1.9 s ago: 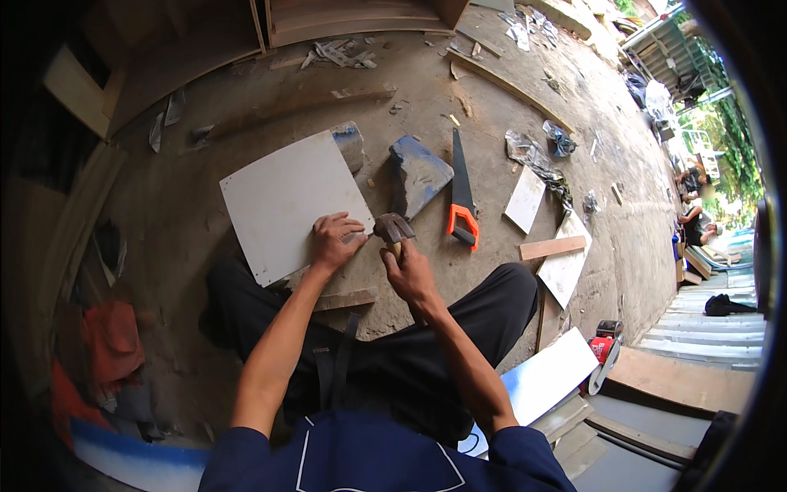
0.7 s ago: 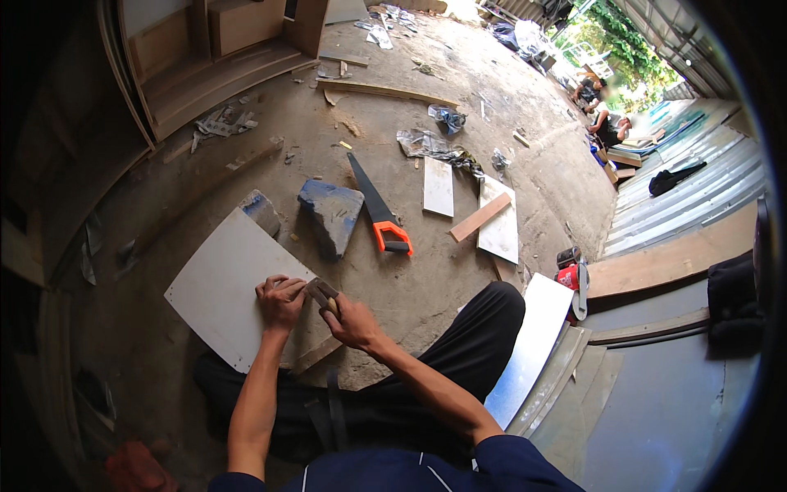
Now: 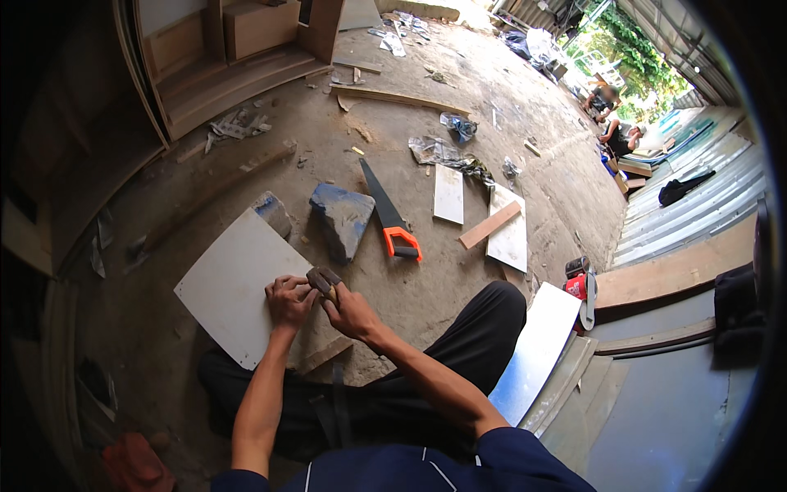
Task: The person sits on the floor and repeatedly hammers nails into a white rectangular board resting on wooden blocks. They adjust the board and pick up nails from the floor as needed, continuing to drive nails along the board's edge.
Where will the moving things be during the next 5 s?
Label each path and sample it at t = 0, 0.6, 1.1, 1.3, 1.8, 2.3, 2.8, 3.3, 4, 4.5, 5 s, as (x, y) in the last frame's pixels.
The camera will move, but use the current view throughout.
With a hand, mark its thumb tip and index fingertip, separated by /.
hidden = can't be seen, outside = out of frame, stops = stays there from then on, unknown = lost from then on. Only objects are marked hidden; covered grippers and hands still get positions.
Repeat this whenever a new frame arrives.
claw hammer: (327, 288) (329, 285) (340, 270) (339, 274) (339, 286) (336, 282) (347, 285) (343, 296) (347, 293) (334, 281) (334, 288)
left hand: (314, 292)/(312, 288) (315, 293)/(313, 289) (315, 308)/(305, 280) (313, 305)/(297, 274) (307, 308)/(298, 272) stops
right hand: (327, 303)/(334, 290) (325, 300)/(333, 286) (332, 288)/(338, 278) (333, 290)/(337, 277) (334, 303)/(338, 287) (336, 299)/(339, 290) (338, 300)/(338, 286) (335, 306)/(334, 294) (334, 303)/(336, 293) stops

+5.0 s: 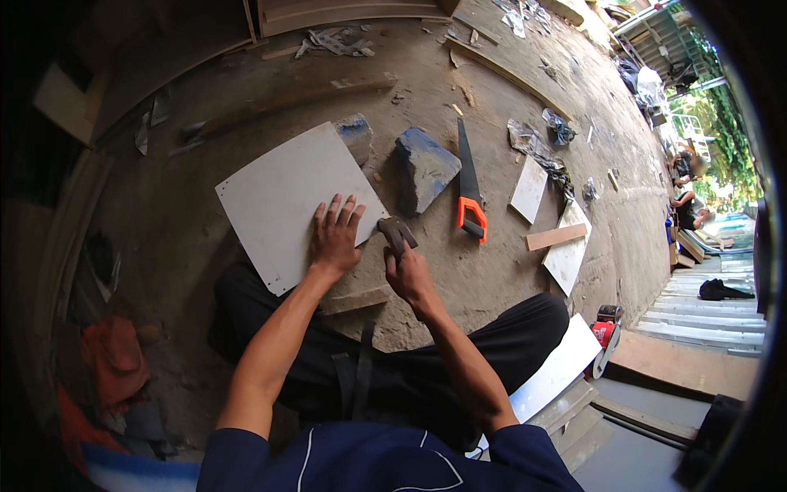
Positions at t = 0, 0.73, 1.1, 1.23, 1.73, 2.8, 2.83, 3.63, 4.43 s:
claw hammer: (397, 239) (443, 230) (447, 251) (447, 257) (457, 286) (407, 240) (406, 241) (411, 253) (417, 254)
left hand: (355, 244)/(362, 206) (366, 242)/(371, 228) (400, 230)/(394, 225) (426, 212)/(423, 208) (416, 176)/(411, 175) (348, 256)/(347, 252) (348, 257)/(348, 253) (367, 213)/(361, 211) (364, 214)/(362, 211)
right hand: (391, 250)/(397, 234) (439, 247)/(451, 247) (444, 265)/(452, 272) (444, 272)/(454, 276) (457, 300)/(468, 302) (414, 256)/(418, 255) (413, 257)/(416, 256) (421, 265)/(424, 266) (425, 263)/(429, 261)

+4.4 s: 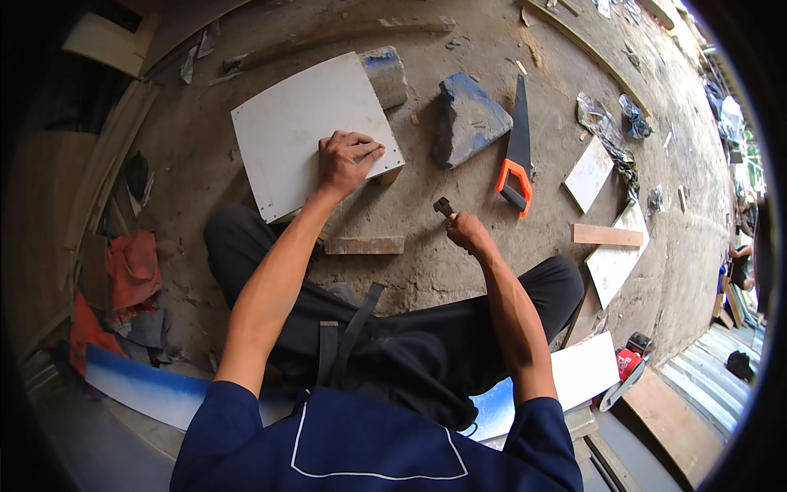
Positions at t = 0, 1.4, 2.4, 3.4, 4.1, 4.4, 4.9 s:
claw hammer: (446, 212) (464, 182) (412, 151) (411, 149) (409, 145) (404, 151) (412, 139)
right hand: (452, 224)/(459, 223) (451, 188)/(458, 193) (402, 169)/(412, 153) (404, 171)/(415, 157) (397, 164)/(411, 152) (399, 170)/(412, 158) (404, 154)/(417, 146)

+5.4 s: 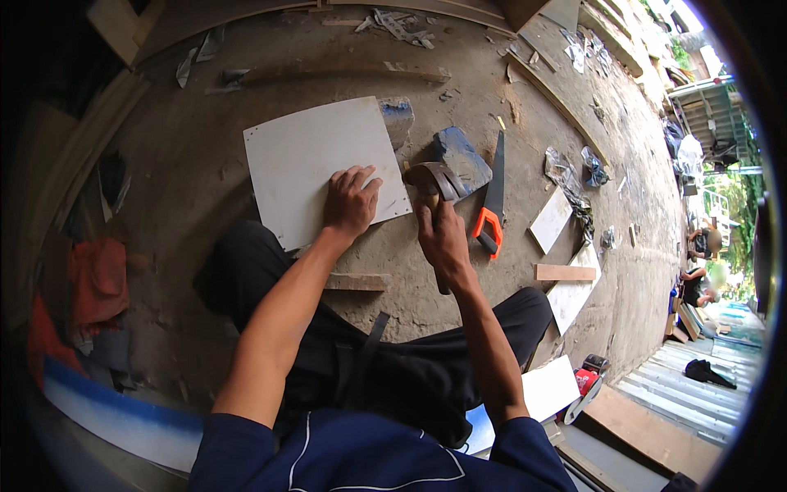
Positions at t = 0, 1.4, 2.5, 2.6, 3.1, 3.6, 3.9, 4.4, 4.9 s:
claw hammer: (434, 191) (407, 211) (420, 201) (418, 206) (463, 245) (442, 261) (443, 272) stops
white board with wooden legs: (323, 171) (323, 171) (323, 171) (323, 171) (323, 171) (324, 170) (324, 171) (314, 166) (294, 177)
left hand: (375, 192)/(379, 182) (374, 189)/(378, 181) (372, 188)/(377, 178) (372, 193)/(377, 182) (391, 227)/(380, 219) (375, 204)/(367, 213) (378, 195)/(371, 205) (327, 191)/(335, 192) (261, 221)/(280, 196)
right hand: (419, 205)/(431, 195) (401, 222)/(413, 220) (406, 217)/(419, 212) (408, 223)/(421, 218) (458, 259)/(468, 261) (448, 278)/(452, 275) (453, 285)/(454, 281) (451, 284)/(453, 279) (438, 282)/(441, 278)

